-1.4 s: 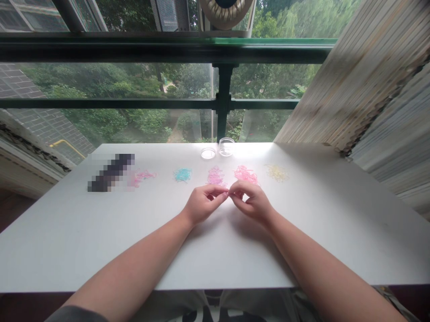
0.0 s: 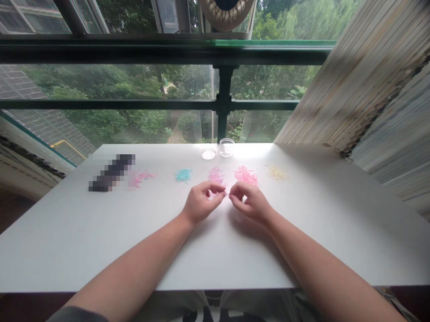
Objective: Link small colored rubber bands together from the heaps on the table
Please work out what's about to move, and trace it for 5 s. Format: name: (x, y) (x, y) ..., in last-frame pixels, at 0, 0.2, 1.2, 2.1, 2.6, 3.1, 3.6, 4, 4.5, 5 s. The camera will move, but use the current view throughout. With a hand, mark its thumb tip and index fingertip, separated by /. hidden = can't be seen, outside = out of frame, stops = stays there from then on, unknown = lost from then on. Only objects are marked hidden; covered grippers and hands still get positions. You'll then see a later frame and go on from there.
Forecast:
left hand: (223, 194)/(224, 190) (223, 194)/(224, 189) (216, 188)/(216, 183) (214, 189)/(216, 190) (212, 188)/(215, 187) (207, 186)/(213, 185) (207, 187)/(216, 181) (208, 186)/(217, 178) (195, 176)/(203, 164) (123, 181)/(128, 174)

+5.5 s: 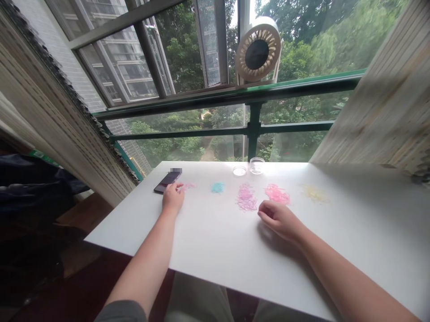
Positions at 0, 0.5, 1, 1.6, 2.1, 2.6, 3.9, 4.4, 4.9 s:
short chain of pink rubber bands: (259, 212) (258, 212) (259, 211) (259, 210) (258, 209) (257, 203) (258, 207) (258, 211) (259, 213)
small pink rubber band: hidden hidden hidden hidden (223, 192) (256, 202) (257, 207) (257, 209) (258, 213)
left hand: (181, 191)/(182, 185) (188, 187)/(188, 186) (183, 191)/(185, 188) (185, 188)/(185, 188) (220, 191)/(222, 192) (257, 203)/(256, 205) (256, 207)/(256, 211) (255, 208)/(254, 212) (255, 214)/(255, 214)
right hand: (260, 214)/(263, 218) (261, 214)/(263, 218) (262, 213)/(264, 217) (262, 212)/(264, 215) (259, 210)/(260, 212) (260, 204)/(260, 205) (261, 213)/(263, 213) (264, 216)/(266, 216) (267, 216)/(270, 216)

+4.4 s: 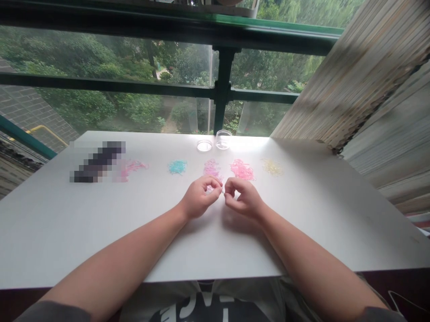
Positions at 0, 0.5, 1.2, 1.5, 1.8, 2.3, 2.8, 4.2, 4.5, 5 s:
left hand: (221, 190)/(219, 194) (220, 196)/(220, 196) (221, 198)/(221, 199) (221, 197)/(217, 198) (225, 194)/(222, 196) (222, 191)/(219, 195) (224, 193)/(224, 188) (222, 191)/(220, 192) stops
right hand: (229, 197)/(232, 198) (232, 197)/(236, 197) (231, 201)/(235, 199) (230, 201)/(234, 199) (227, 198)/(226, 188) (225, 193)/(223, 194) (226, 193)/(226, 194) (227, 192)/(225, 194) (226, 192)/(225, 193) (224, 193)/(221, 189)

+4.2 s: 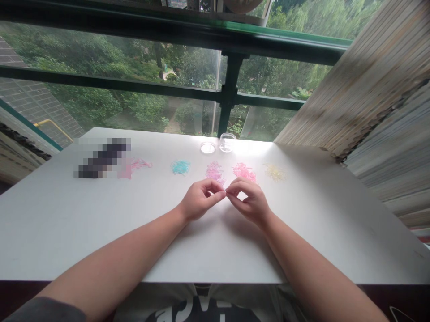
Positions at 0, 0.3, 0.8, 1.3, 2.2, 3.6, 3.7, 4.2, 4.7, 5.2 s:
short chain of pink rubber bands: (226, 192) (225, 193) (223, 192) (225, 193) (234, 186) (231, 189) stops
left hand: (225, 194)/(223, 195) (223, 192)/(221, 192) (222, 194)/(222, 193) (221, 194)/(221, 193) (179, 164)/(182, 163) (172, 164)/(179, 160) (172, 163)/(179, 160) (176, 164)/(183, 161) stops
right hand: (229, 194)/(228, 197) (229, 194)/(228, 196) (226, 195)/(224, 192) (228, 194)/(228, 197) (235, 188)/(237, 192) (233, 192)/(233, 195) stops

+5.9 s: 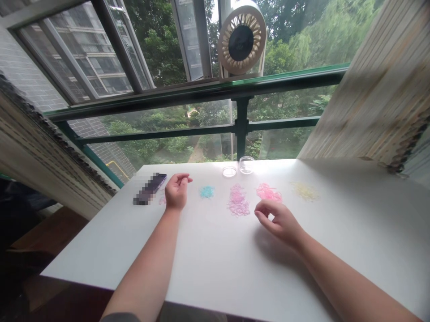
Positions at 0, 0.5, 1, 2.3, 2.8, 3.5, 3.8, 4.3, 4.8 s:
short chain of pink rubber bands: (255, 212) (253, 216) (252, 215) (253, 213) (252, 211) (248, 214) stops
small pink rubber band: hidden hidden hidden (163, 202) (236, 203) (246, 214) stops
left hand: (186, 180)/(188, 177) (157, 206)/(159, 203) (167, 206)/(166, 204) (162, 203)/(162, 205) (233, 204)/(233, 204) (245, 216)/(243, 216) (246, 217)/(244, 216) (248, 220)/(247, 218) (246, 219)/(249, 221)
right hand: (259, 215)/(259, 218) (256, 218)/(257, 222) (255, 217)/(256, 222) (255, 216)/(257, 219) (254, 215)/(255, 213) (251, 218)/(250, 217) (250, 220)/(249, 219) (252, 219)/(252, 223) (255, 216)/(257, 219)

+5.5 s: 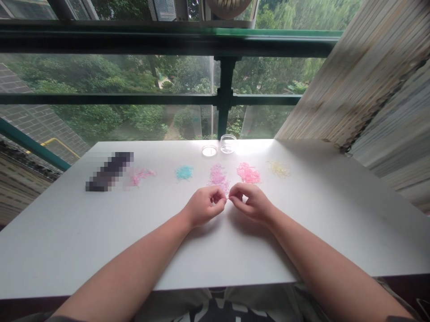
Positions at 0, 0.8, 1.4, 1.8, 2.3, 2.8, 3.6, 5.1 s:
short chain of pink rubber bands: (228, 199) (229, 198) (228, 197) (228, 196) (228, 196) (246, 181) (254, 176) (251, 171)
small pink rubber band: (226, 199) (228, 200) (227, 197) (226, 196) (227, 198) (219, 194) stops
left hand: (225, 202)/(223, 205) (227, 202)/(226, 201) (224, 200)/(224, 201) (222, 200)/(223, 200) (225, 200)/(225, 200) (218, 196)/(218, 199) stops
right hand: (233, 200)/(233, 201) (235, 198)/(235, 201) (233, 198)/(233, 202) (233, 196)/(234, 201) (231, 196)/(232, 201) (248, 183)/(246, 185) (258, 178)/(253, 178) (257, 176)/(251, 175)

